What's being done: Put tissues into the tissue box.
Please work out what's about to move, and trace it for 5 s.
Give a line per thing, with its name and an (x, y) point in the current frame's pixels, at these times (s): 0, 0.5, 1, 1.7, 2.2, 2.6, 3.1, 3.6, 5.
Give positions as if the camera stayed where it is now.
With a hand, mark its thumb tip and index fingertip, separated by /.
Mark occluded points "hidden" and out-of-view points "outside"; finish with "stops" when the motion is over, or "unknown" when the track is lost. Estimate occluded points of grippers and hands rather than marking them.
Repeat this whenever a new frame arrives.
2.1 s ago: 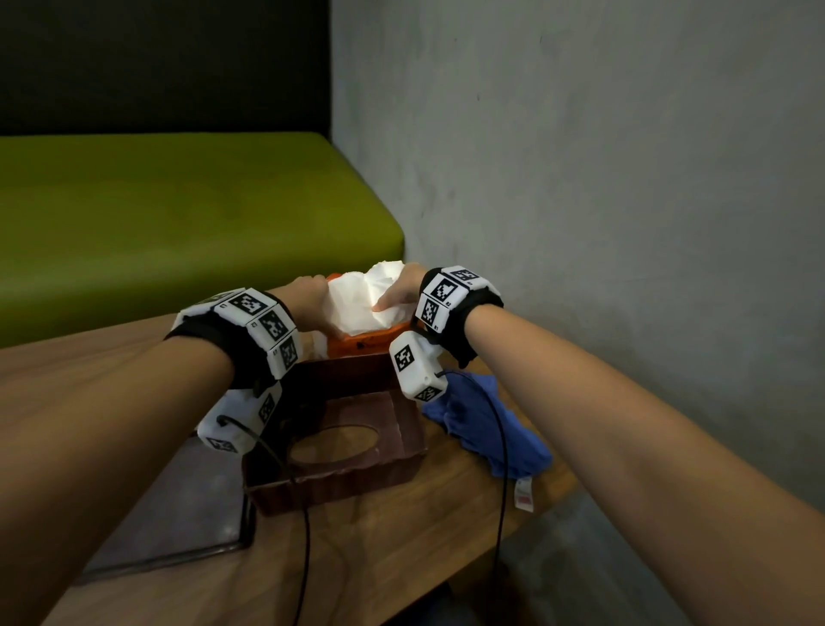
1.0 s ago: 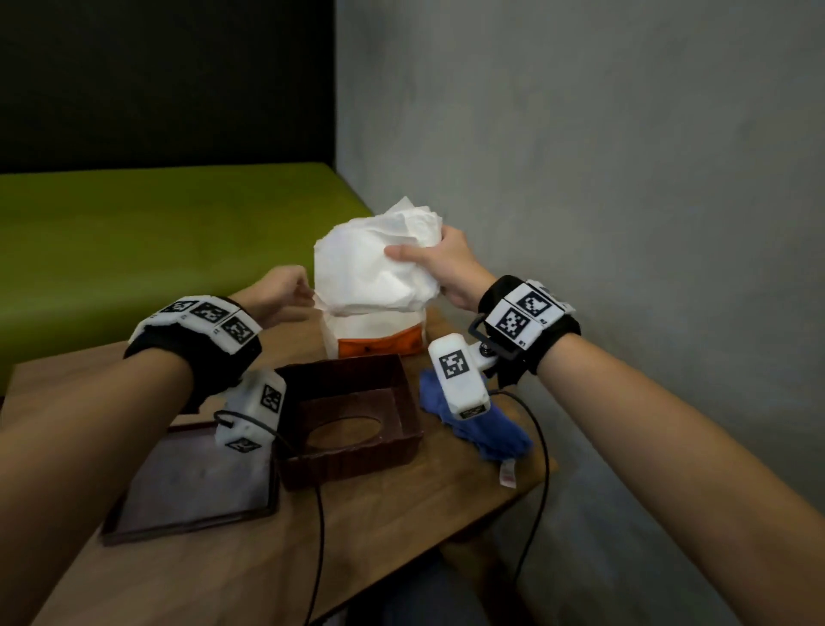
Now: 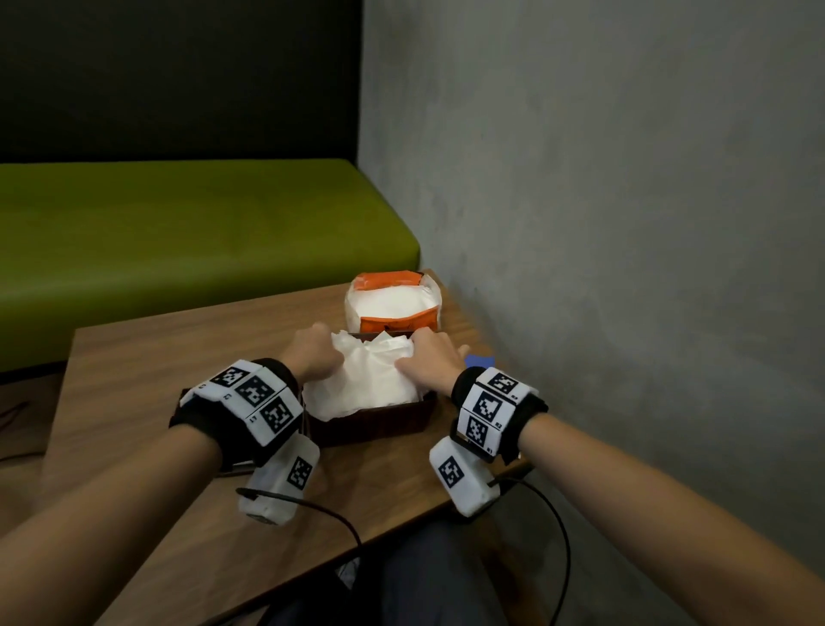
stack of white tissues: (363, 376) (356, 386) (368, 386) (366, 394) (366, 394) (366, 394) (366, 394) (366, 394) hidden
stack of white tissues: (393, 302) (393, 302) (393, 302) (393, 302) (393, 300) (396, 297) (395, 297) (407, 284) (363, 356)
left hand: (334, 352)/(326, 347) (348, 358)/(348, 350) (342, 402)/(350, 370) (383, 327)/(359, 266) (381, 326)/(362, 283) (382, 335)/(365, 289) (379, 337)/(361, 295) (374, 331)/(365, 300) (338, 348)/(318, 331)
right hand: (405, 361)/(413, 361) (379, 371)/(370, 361) (383, 375)/(376, 358) (406, 294)/(418, 295) (406, 311)/(418, 303) (400, 317)/(418, 316) (393, 312)/(416, 298) (399, 282)/(413, 268) (407, 328)/(408, 324)

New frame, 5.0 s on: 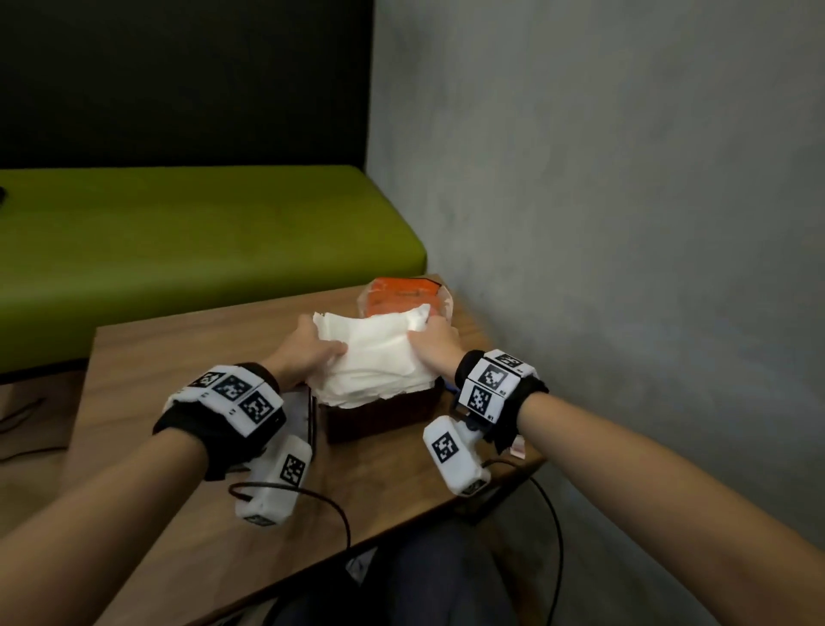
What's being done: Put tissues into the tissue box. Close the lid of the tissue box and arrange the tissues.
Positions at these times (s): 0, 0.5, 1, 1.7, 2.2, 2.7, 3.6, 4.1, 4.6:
stack of white tissues: (374, 355) (378, 360) (382, 367) (384, 363) (391, 365) (387, 364) (380, 362) (378, 363) hidden
flat dark brown box lid: (295, 416) (295, 416) (295, 416) (295, 416) (295, 416) (295, 416) (295, 416) (252, 441) (345, 368)
left hand: (350, 347)/(330, 332) (350, 353)/(345, 336) (366, 342)/(366, 326) (382, 383)/(348, 359) (380, 392)/(367, 347) (391, 387)/(370, 347) (377, 371)/(368, 350) (287, 363)/(294, 364) (261, 284)/(248, 298)
right hand: (416, 329)/(417, 326) (409, 340)/(417, 350) (413, 335)/(416, 310) (423, 385)/(416, 372) (423, 353)/(404, 335) (409, 374)/(398, 337) (394, 376)/(394, 342) (299, 458)/(290, 433) (365, 303)/(368, 314)

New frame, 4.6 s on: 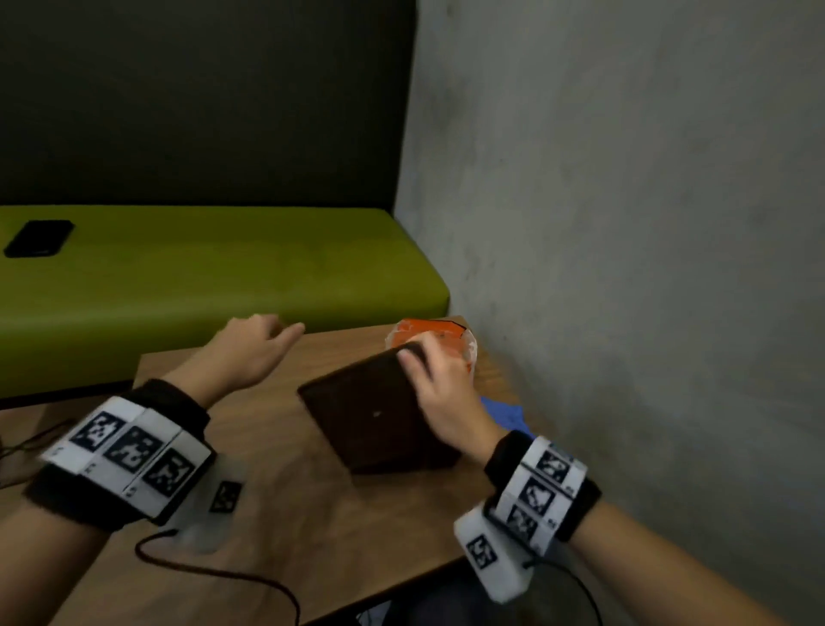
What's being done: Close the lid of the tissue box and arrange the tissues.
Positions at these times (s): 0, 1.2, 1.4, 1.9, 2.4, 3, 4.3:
brown woven tissue box: (406, 454) (406, 454) (416, 428) (413, 425) (420, 412) (411, 424) (407, 428)
flat dark brown box lid: (378, 410) (409, 400) (409, 401) (407, 399) hidden hidden hidden
left hand: (302, 325)/(288, 337) (372, 381)/(349, 385) (372, 381)/(351, 381) (363, 376)/(352, 388) (398, 389)/(366, 360) (394, 397)/(401, 386) (411, 395)/(410, 384)
right hand: (400, 348)/(402, 358) (440, 367)/(446, 378) (441, 363)/(452, 377) (453, 369)/(455, 383) (451, 373)/(472, 364) (436, 404)/(438, 393) (429, 387)/(429, 392)

